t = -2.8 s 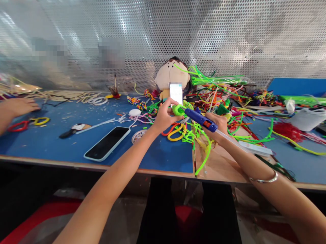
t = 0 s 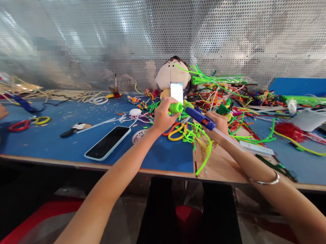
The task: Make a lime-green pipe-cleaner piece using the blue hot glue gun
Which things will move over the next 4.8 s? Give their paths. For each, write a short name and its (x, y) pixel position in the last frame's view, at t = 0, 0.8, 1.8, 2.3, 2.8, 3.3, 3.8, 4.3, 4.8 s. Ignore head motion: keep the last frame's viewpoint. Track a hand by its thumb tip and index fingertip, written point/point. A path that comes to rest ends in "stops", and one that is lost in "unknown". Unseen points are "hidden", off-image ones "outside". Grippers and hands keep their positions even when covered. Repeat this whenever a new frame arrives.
blue hot glue gun: (199, 118) (199, 119) (199, 120) (200, 119) (200, 120) (208, 109) (196, 123) (198, 115) (203, 118)
lime-green coiled pipe-cleaner piece: (176, 108) (177, 109) (178, 110) (177, 109) (178, 110) (180, 108) (182, 106) (184, 109) (180, 109)
left hand: (182, 111)/(178, 104) (183, 112)/(179, 105) (186, 117)/(179, 107) (184, 115)/(177, 106) (186, 117)/(180, 107) (186, 115)/(180, 105) (185, 114)/(183, 104) (186, 116)/(185, 105) (183, 114)/(182, 106)
right hand: (204, 124)/(206, 124) (203, 124)/(206, 125) (201, 123)/(208, 127) (204, 123)/(208, 126) (203, 124)/(208, 126) (204, 115)/(207, 112) (202, 131)/(198, 122) (201, 124)/(200, 116) (194, 123)/(205, 125)

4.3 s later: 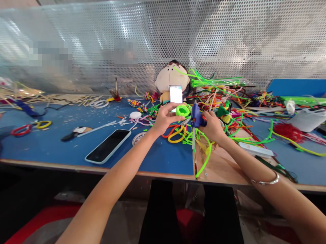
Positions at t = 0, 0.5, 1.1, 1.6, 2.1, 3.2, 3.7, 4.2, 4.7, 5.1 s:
blue hot glue gun: (197, 117) (201, 120) (200, 121) (201, 120) (201, 120) (201, 119) (200, 117) (193, 126) (193, 133) (193, 133)
lime-green coiled pipe-cleaner piece: (183, 111) (179, 112) (179, 112) (179, 112) (179, 112) (180, 113) (174, 107) (177, 106) (186, 111) (190, 118)
left hand: (185, 118)/(183, 107) (182, 117)/(181, 109) (182, 119)/(181, 109) (182, 119)/(181, 109) (183, 119)/(180, 109) (185, 119)/(179, 110) (182, 113)/(175, 104) (182, 110)/(176, 101) (189, 117)/(185, 108) (194, 124)/(193, 114)
right hand: (200, 126)/(199, 118) (193, 125)/(204, 127) (193, 124)/(204, 127) (193, 124)/(204, 127) (193, 123)/(205, 127) (196, 123)/(208, 127) (196, 120)/(203, 122) (199, 135)/(196, 126) (193, 122)/(194, 109) (192, 124)/(191, 111)

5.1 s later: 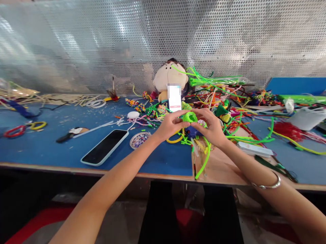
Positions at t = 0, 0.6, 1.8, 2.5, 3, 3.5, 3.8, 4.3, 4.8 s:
left hand: (192, 124)/(192, 113) (192, 123)/(189, 116) (191, 123)/(187, 121) (191, 123)/(188, 121) (191, 121)/(187, 119) (191, 121)/(187, 119) (190, 123)/(186, 119) (191, 124)/(194, 117) (193, 128)/(194, 118)
right hand: (190, 123)/(190, 110) (191, 123)/(190, 117) (191, 124)/(191, 121) (191, 124)/(191, 122) (190, 123)/(190, 118) (189, 124)/(192, 120) stops

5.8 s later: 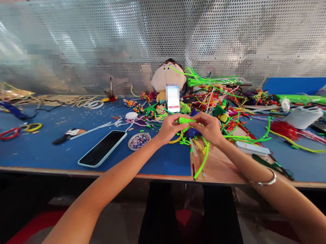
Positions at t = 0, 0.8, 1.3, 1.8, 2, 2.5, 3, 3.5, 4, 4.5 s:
right hand: (189, 123)/(192, 123) (189, 123)/(191, 124) (190, 123)/(191, 123) (191, 122)/(192, 123) (191, 123)/(192, 123) (191, 122)/(192, 122) (190, 123)/(190, 124) (189, 123)/(187, 121) (189, 122)/(186, 117) (187, 125)/(186, 116)

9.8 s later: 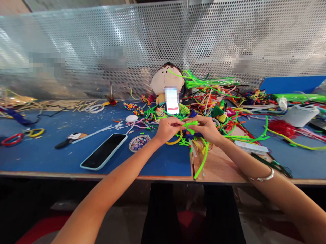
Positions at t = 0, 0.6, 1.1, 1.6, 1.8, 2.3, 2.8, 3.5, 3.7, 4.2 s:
lime-green coiled pipe-cleaner piece: (190, 125) (190, 123) (186, 125) (185, 124) (185, 125) (186, 124) (188, 120) (183, 122) stops
left hand: (190, 127)/(185, 126) (190, 126)/(186, 121) (194, 134)/(194, 119) (192, 129)/(192, 119) (191, 128)/(193, 119) (192, 132)/(193, 118) (189, 123)/(189, 115) (190, 127)/(191, 115) (190, 127)/(191, 118) (191, 128)/(191, 121)
right hand: (187, 127)/(186, 124) (189, 124)/(188, 121) (187, 126)/(186, 121) (187, 127)/(182, 118) (186, 128)/(181, 119) (189, 123)/(183, 118) (191, 118)/(190, 116) (189, 123)/(188, 115) (189, 123)/(190, 116) (190, 123)/(184, 124)

